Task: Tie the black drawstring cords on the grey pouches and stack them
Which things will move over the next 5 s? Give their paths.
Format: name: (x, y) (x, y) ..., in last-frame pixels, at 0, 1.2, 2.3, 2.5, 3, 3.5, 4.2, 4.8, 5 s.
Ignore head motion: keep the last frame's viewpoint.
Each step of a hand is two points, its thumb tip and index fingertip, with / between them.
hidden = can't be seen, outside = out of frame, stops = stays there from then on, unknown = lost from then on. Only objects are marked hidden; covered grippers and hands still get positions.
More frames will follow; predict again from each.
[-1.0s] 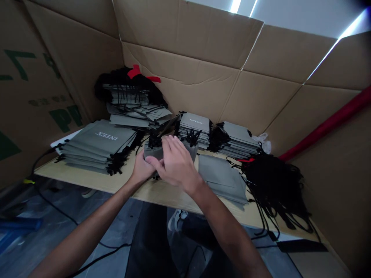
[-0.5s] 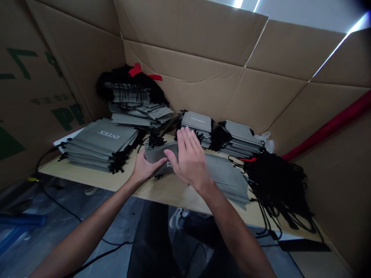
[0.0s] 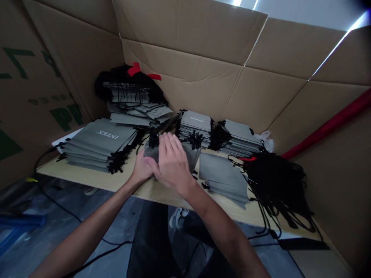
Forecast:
stack of grey INTEX pouches: (171, 158) (170, 159) (170, 159) (170, 158) (165, 163) (165, 158) stops
left hand: (161, 152)/(160, 148) (167, 153)/(155, 147) (164, 156)/(156, 150) (163, 156)/(156, 151) (159, 153)/(153, 154) (157, 148)/(153, 144) (162, 149)/(161, 142) stops
right hand: (144, 158)/(160, 137) (199, 143)/(188, 133) (178, 154)/(185, 145) (177, 156)/(184, 148) (177, 155)/(180, 156) (178, 152)/(183, 149) (174, 153)/(179, 145) (176, 153)/(182, 145) (173, 153)/(182, 145)

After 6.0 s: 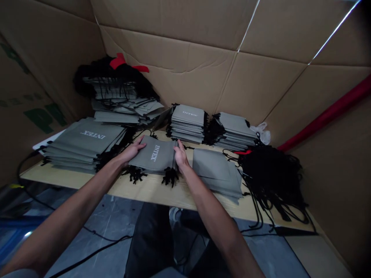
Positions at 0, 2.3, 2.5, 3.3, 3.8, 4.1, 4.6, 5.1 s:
loose black drawstring cord: hidden hidden hidden hidden (262, 153) (255, 151) (202, 176) (98, 131)
right hand: (170, 145)/(175, 140) (187, 138)/(188, 140) (191, 145)/(191, 145) (235, 173)/(239, 169) (278, 148)/(271, 145) (275, 139)/(275, 136) (219, 175)/(217, 159) (195, 192)/(194, 196)

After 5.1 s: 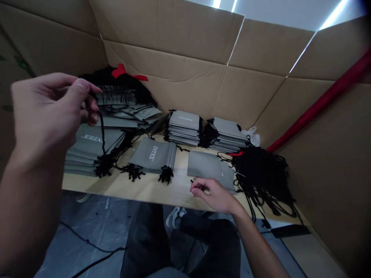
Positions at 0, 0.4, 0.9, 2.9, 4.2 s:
loose black drawstring cord: (103, 133) (122, 147) hidden hidden hidden
grey INTEX drawstring pouch: (208, 166) (208, 166) (208, 166) (251, 163) (209, 137)
left hand: (92, 86)/(102, 92) (129, 119)/(126, 118) (178, 139)/(176, 139) unknown
right hand: (191, 189)/(191, 193) (197, 181)/(196, 182) (194, 156)/(196, 151) (269, 128)/(272, 128) (205, 122)/(207, 119)

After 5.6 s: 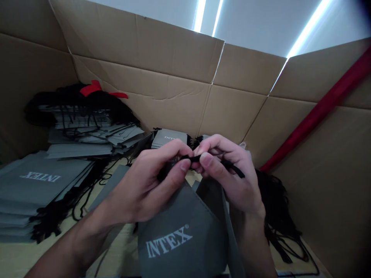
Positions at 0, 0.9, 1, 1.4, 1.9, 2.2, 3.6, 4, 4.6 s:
grey INTEX drawstring pouch: (223, 220) (223, 232) (221, 232) (232, 233) (235, 234) (217, 217) (229, 217) (218, 213) (205, 209)
grey INTEX drawstring pouch: (177, 236) (171, 220) (164, 230) (179, 226) (171, 241) (167, 238) (177, 200) (188, 154) (185, 145)
left hand: (189, 162)/(195, 168) (194, 168)/(190, 177) (194, 170)/(190, 180) (194, 178)/(196, 185) (187, 163)/(179, 179) (191, 159)/(184, 169) (188, 156)/(182, 159) (173, 134)/(162, 129) (165, 132)/(159, 125)
right hand: (197, 158)/(199, 157) (186, 186)/(196, 167) (187, 189)/(194, 168) (193, 189)/(197, 172) (203, 171)/(198, 150) (190, 168)/(199, 159) (227, 147)/(222, 154) unknown

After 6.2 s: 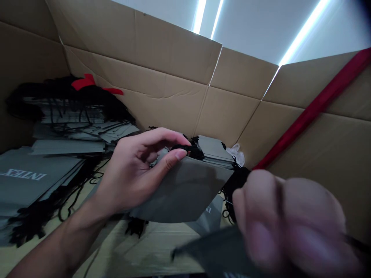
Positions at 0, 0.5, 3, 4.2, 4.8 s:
grey INTEX drawstring pouch: hidden (187, 221) (205, 222) (170, 211) (197, 213)
grey INTEX drawstring pouch: (183, 189) (163, 203) (148, 237) (176, 189) (148, 222)
left hand: (191, 152)/(189, 149) (194, 167)/(195, 160) (198, 175)/(193, 188) (189, 151)/(179, 174) (197, 159)/(191, 176)

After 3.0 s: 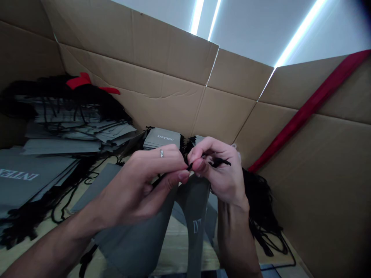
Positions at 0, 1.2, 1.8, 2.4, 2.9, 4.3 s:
grey INTEX drawstring pouch: (196, 220) (162, 210) (189, 212) (197, 217) (210, 234) (217, 201)
grey INTEX drawstring pouch: (139, 236) (169, 189) (140, 221) (153, 236) (153, 246) (167, 186)
left hand: (190, 174)/(186, 187) (182, 151)/(173, 174) (191, 159)/(185, 175) (192, 172)/(184, 189) (190, 184)/(178, 203) (165, 126)/(160, 150)
right hand: (186, 167)/(193, 163) (182, 154)/(182, 163) (190, 145)/(197, 153) (181, 172)/(190, 167) (196, 168)/(197, 167) (206, 146)/(206, 141)

